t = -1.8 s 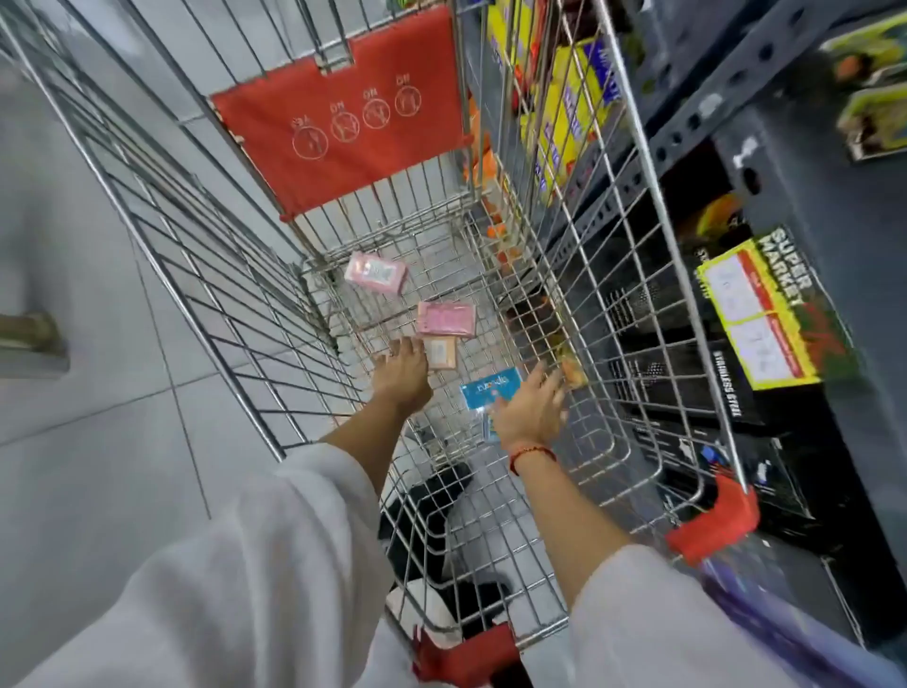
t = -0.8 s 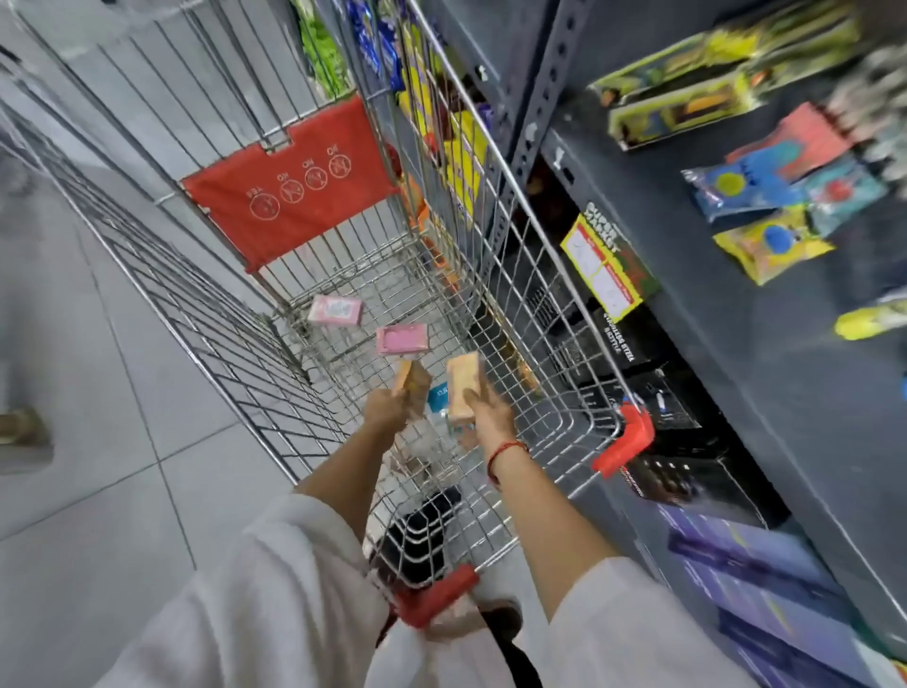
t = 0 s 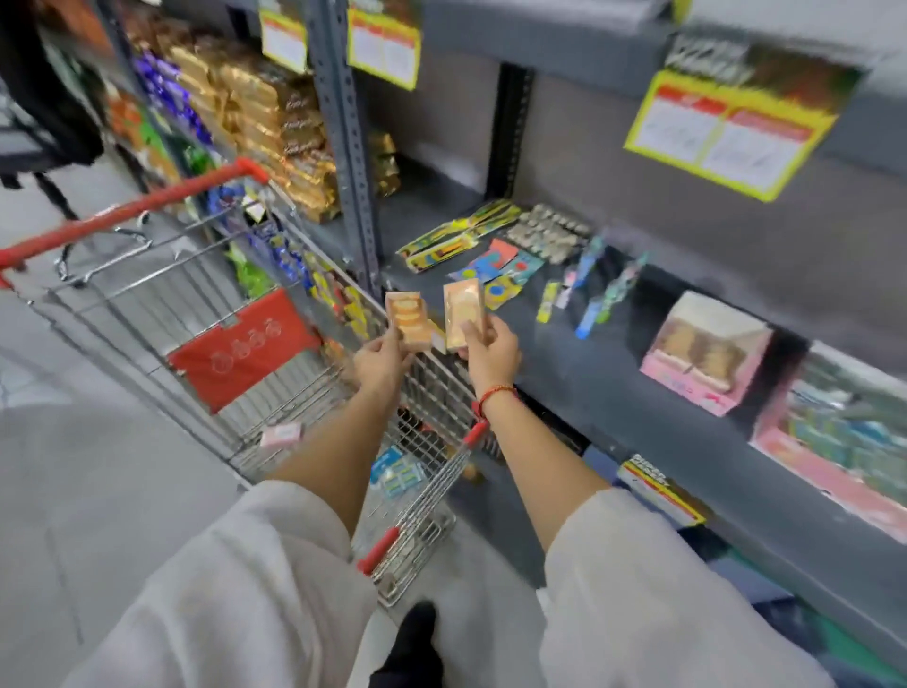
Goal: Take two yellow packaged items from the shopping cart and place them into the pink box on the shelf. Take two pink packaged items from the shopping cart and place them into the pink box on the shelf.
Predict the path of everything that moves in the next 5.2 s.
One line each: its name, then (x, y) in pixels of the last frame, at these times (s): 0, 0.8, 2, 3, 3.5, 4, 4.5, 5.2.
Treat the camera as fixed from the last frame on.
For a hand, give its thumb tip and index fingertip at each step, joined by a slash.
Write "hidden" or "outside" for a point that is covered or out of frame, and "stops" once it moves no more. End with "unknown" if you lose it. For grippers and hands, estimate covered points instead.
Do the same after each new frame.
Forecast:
yellow-orange eraser pack: (408, 318) (691, 342) (680, 337) (688, 328) (684, 329) (675, 329) stops
yellow-orange eraser pack: (463, 312) (740, 350) (721, 343) (724, 341) (722, 342) (715, 345) stops
left hand: (399, 330)/(408, 340) (679, 345)/(666, 358) (681, 373)/(690, 324) (677, 346)/(686, 331) (678, 345)/(678, 342) (495, 273)/(502, 255) (323, 398)/(318, 381) (293, 445)/(292, 417)
right hand: (464, 324)/(472, 320) (722, 376)/(737, 354) (714, 369)/(730, 351) (711, 373)/(723, 352) (716, 370)/(719, 349) (542, 267)/(542, 251) (354, 378)/(350, 365) (342, 451)/(332, 419)

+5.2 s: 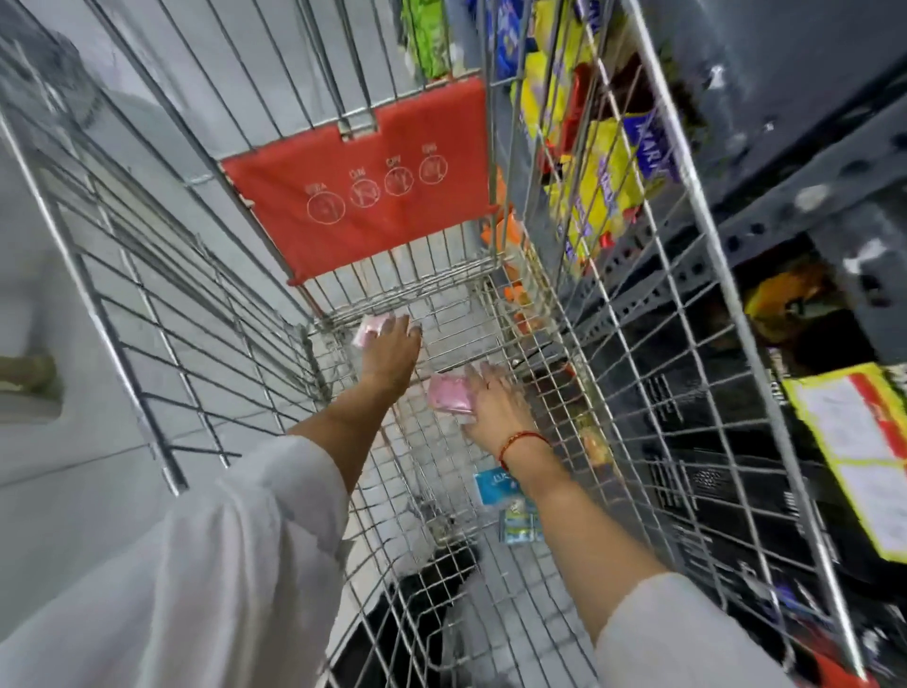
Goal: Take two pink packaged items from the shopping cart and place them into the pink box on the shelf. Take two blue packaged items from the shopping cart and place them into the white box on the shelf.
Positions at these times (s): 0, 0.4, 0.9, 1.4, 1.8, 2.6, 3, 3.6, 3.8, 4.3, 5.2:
pink eraser pack: (373, 331) (366, 344) (443, 357) (474, 409) outside hidden hidden hidden hidden hidden hidden
pink eraser pack: (452, 393) (453, 401) (517, 406) (599, 445) outside hidden hidden hidden hidden hidden hidden
blue Apsara eraser pack: (497, 485) (497, 485) (497, 485) (497, 485) (497, 485) (497, 485) (497, 485) (497, 485) (497, 485) (497, 485) (515, 480)
left hand: (399, 365)/(413, 319) (408, 360)/(407, 331) (470, 372)/(441, 339) (533, 432)/(447, 394) outside unknown
right hand: (466, 425)/(469, 361) (452, 423)/(472, 380) (488, 433)/(528, 413) (552, 479)/(608, 460) outside unknown

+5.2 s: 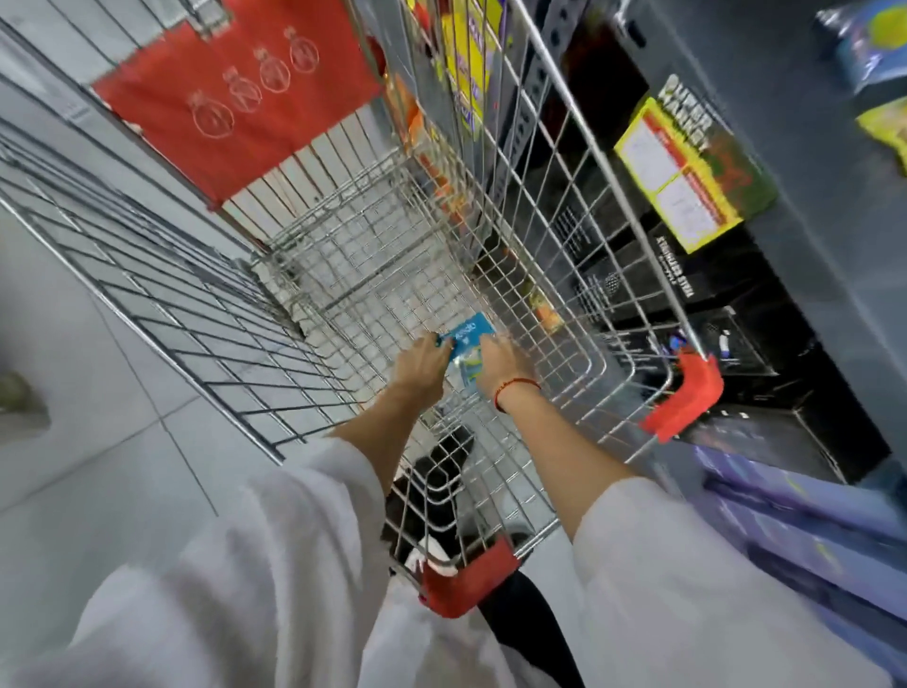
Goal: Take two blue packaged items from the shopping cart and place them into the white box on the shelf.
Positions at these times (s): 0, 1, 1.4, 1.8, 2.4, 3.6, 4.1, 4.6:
blue striped eraser pack: (469, 366) (454, 326) (463, 315) (545, 232) outside outside outside outside
blue Apsara eraser pack: (466, 336) (519, 330) (552, 311) (706, 286) outside outside outside outside
left hand: (427, 372)/(450, 334) (449, 349)/(443, 343) (453, 319)/(463, 335) (522, 242)/(531, 272) outside outside outside outside
right hand: (479, 367)/(485, 349) (521, 339)/(532, 331) (552, 325)/(567, 298) (713, 302)/(755, 223) outside outside outside outside

